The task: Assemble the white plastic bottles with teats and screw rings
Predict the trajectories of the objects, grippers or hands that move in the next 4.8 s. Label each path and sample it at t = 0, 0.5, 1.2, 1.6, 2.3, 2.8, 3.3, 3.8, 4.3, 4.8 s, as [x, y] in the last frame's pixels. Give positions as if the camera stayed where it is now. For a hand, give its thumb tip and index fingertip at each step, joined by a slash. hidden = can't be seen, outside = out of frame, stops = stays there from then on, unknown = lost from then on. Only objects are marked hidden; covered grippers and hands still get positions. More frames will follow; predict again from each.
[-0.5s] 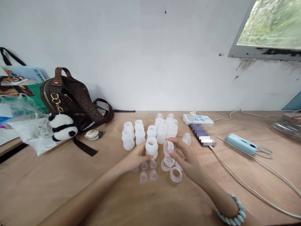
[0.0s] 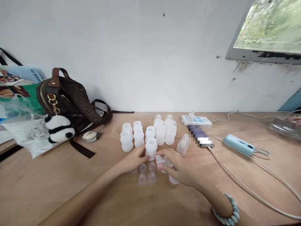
white plastic bottle: [151, 148] [150, 144] [149, 137] stops
translucent screw ring: [159, 162] [156, 161] [161, 154] [157, 156] [153, 165] [174, 144] [178, 138] [180, 167] [178, 167] [178, 167]
clear silicone teat: hidden hidden hidden [160, 157] [156, 166] [148, 164] [132, 176] stops
white bottle with teat and ring: [160, 134] [160, 134] [160, 134] [160, 134] [160, 134] [160, 134] [160, 134] [160, 134] [160, 134] [163, 140]
left hand: [154, 157]/[155, 150] [147, 154]/[151, 154] [154, 150]/[156, 147] [159, 155]/[162, 159] [159, 162]/[160, 168] [148, 161]/[143, 170] [131, 171]/[128, 178] [131, 164]/[129, 169] [133, 148]/[133, 152] [137, 151]/[139, 151]
right hand: [158, 166]/[156, 158] [155, 165]/[152, 157] [158, 159]/[157, 151] [158, 164]/[159, 156] [154, 174]/[153, 157] [176, 148]/[170, 140] [178, 142]/[177, 131] [185, 170]/[180, 164] [171, 141]/[168, 134] [167, 122]/[168, 125]

